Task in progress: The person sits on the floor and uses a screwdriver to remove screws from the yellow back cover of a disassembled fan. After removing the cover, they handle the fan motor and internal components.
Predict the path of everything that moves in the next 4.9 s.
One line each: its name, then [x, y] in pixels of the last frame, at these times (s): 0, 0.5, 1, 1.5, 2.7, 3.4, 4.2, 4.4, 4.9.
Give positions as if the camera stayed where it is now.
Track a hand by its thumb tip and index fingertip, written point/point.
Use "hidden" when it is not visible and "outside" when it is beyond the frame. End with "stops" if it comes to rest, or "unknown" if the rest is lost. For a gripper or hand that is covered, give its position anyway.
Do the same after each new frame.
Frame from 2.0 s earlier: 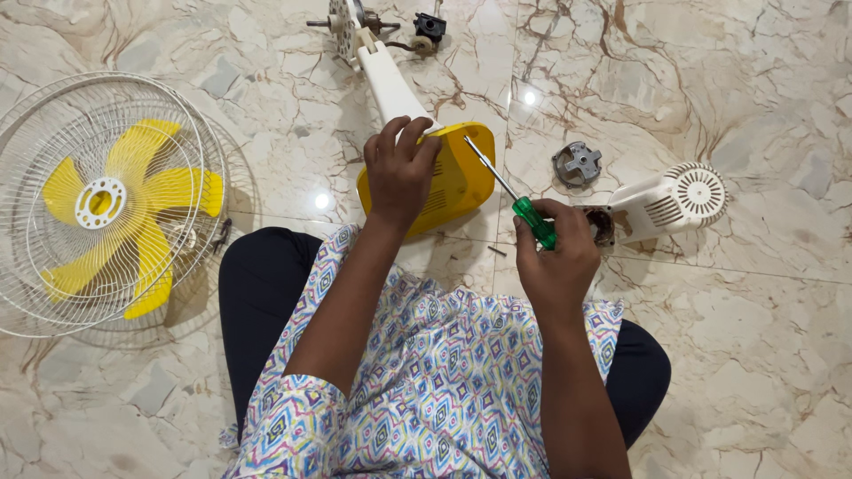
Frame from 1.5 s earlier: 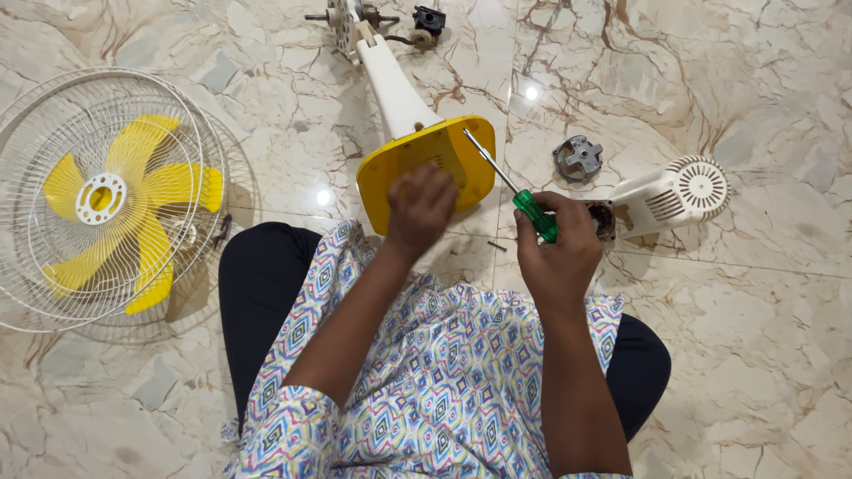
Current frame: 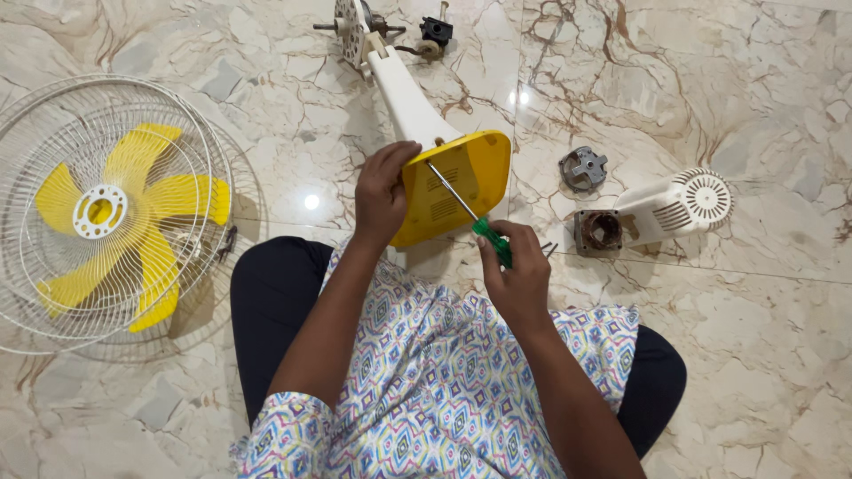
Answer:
green-handled screwdriver: [473, 217] [468, 223] [454, 223] [458, 223] [455, 226] [449, 224] [454, 229] stops
left hand: [394, 183]/[417, 147] [394, 192]/[417, 152] [397, 191]/[418, 150] [400, 191]/[416, 152] [421, 181]/[415, 148] stops
right hand: [483, 237]/[493, 226] [494, 239]/[484, 235] [459, 253]/[454, 245] [458, 255]/[476, 238] [460, 252]/[466, 240] [458, 252]/[463, 240] [475, 242]/[466, 243] stops

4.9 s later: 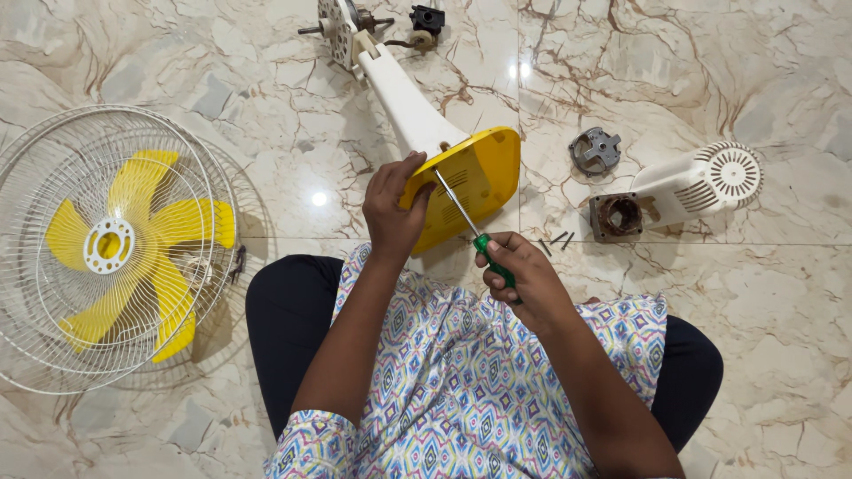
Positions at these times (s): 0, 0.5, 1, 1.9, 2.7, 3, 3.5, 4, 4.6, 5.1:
green-handled screwdriver: [475, 232] [471, 228] [470, 232] [466, 230] [473, 226] [474, 228] [476, 233] [495, 224] [479, 228] [497, 223]
white fan stand with yellow base: [449, 166] [448, 165] [448, 168] [445, 167] [445, 166] [446, 169] [457, 171] [469, 167] stops
left hand: [430, 187]/[422, 158] [429, 184]/[420, 156] [429, 187]/[421, 157] [426, 186]/[418, 157] [425, 185]/[416, 157] [426, 186]/[417, 158] [441, 199]/[426, 143] [452, 187]/[449, 143] [452, 185]/[444, 147] [452, 183]/[441, 149]
right hand: [493, 243]/[487, 244] [476, 250]/[483, 234] [490, 246]/[476, 231] [490, 237]/[479, 231] [476, 245]/[482, 243] [477, 244]/[482, 241] [496, 241]/[486, 243] [509, 243]/[512, 230] [499, 235]/[476, 253] [502, 238]/[515, 233]

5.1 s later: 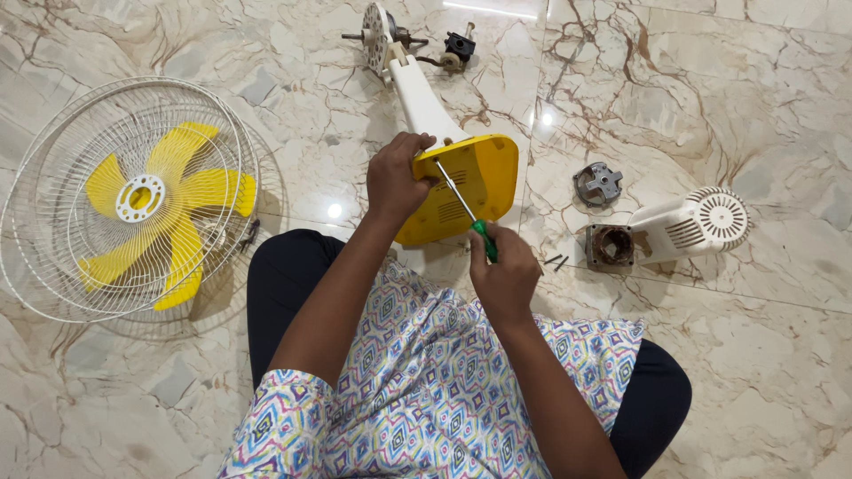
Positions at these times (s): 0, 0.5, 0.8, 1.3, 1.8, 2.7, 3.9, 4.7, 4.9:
right hand: [474, 231]/[487, 228] [487, 228]/[482, 226] [486, 229]/[479, 224] [474, 232]/[489, 214] [475, 237]/[483, 228] [474, 234]/[475, 231] [474, 234]/[475, 223] [480, 225]/[465, 236] [474, 233]/[473, 235]

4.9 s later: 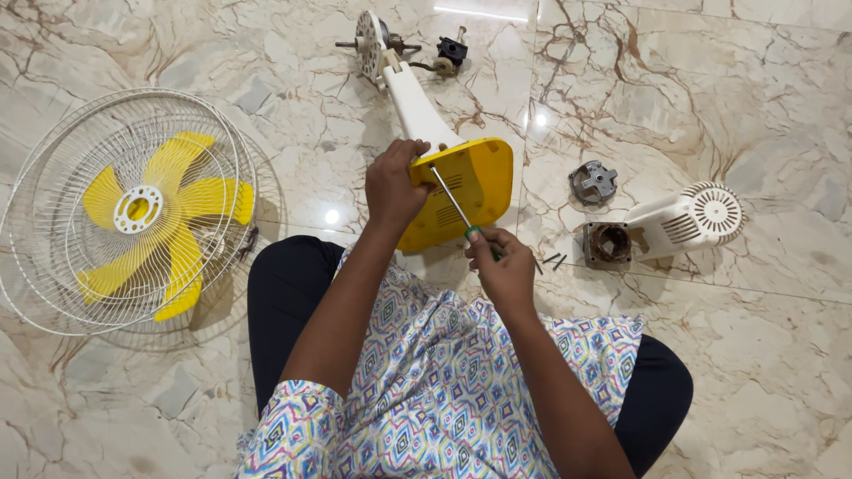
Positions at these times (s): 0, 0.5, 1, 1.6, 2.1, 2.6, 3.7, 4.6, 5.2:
right hand: [473, 235]/[472, 237] [474, 236]/[482, 221] [476, 233]/[481, 221] [476, 238]/[482, 217] [476, 240]/[480, 224] [474, 236]/[469, 228] [481, 232]/[478, 219] [477, 233]/[484, 223] [477, 228]/[488, 225]

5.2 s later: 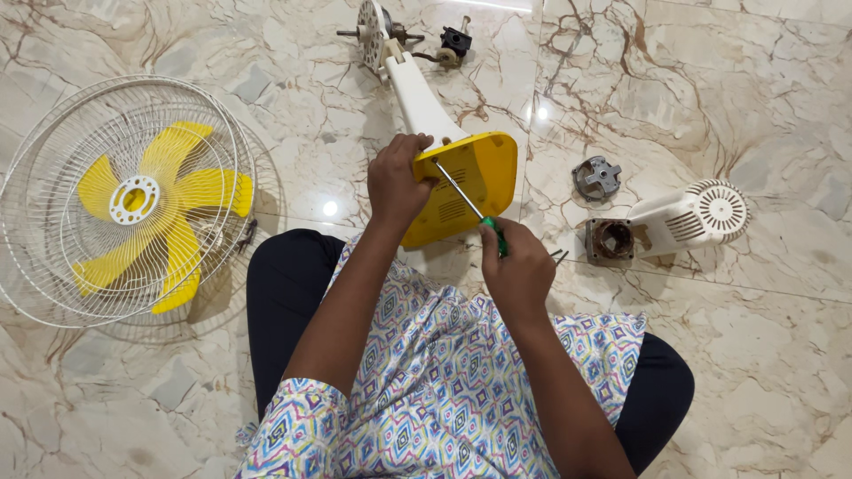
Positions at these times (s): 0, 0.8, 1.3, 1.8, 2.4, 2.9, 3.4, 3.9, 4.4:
green-handled screwdriver: [478, 214] [477, 214] [471, 220] [477, 215] [496, 206] [486, 211] [485, 218] [476, 223] [472, 220]
left hand: [438, 179]/[430, 144] [437, 181]/[428, 142] [436, 180]/[429, 140] [436, 182]/[429, 140] [424, 183]/[419, 153] [427, 176]/[433, 161] [428, 168]/[427, 166] [429, 174]/[420, 161] [428, 183]/[414, 155]
right hand: [484, 224]/[495, 220] [482, 227]/[493, 218] [479, 227]/[472, 236] [481, 232]/[491, 216] [494, 227]/[512, 212] [485, 232]/[501, 217] [482, 235]/[498, 220] [478, 242]/[492, 222] [479, 240]/[488, 222]

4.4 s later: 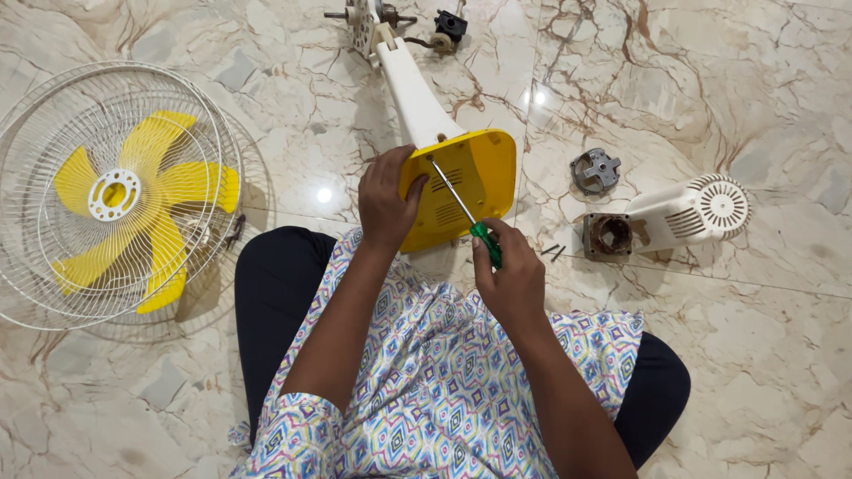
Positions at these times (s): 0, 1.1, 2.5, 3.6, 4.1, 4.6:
green-handled screwdriver: [470, 218] [468, 220] [467, 217] [467, 217] [454, 235] [427, 283]
right hand: [477, 239]/[487, 221] [476, 239]/[487, 221] [469, 235]/[476, 221] [475, 236]/[481, 218] [475, 243]/[479, 223] [411, 275]/[428, 262]

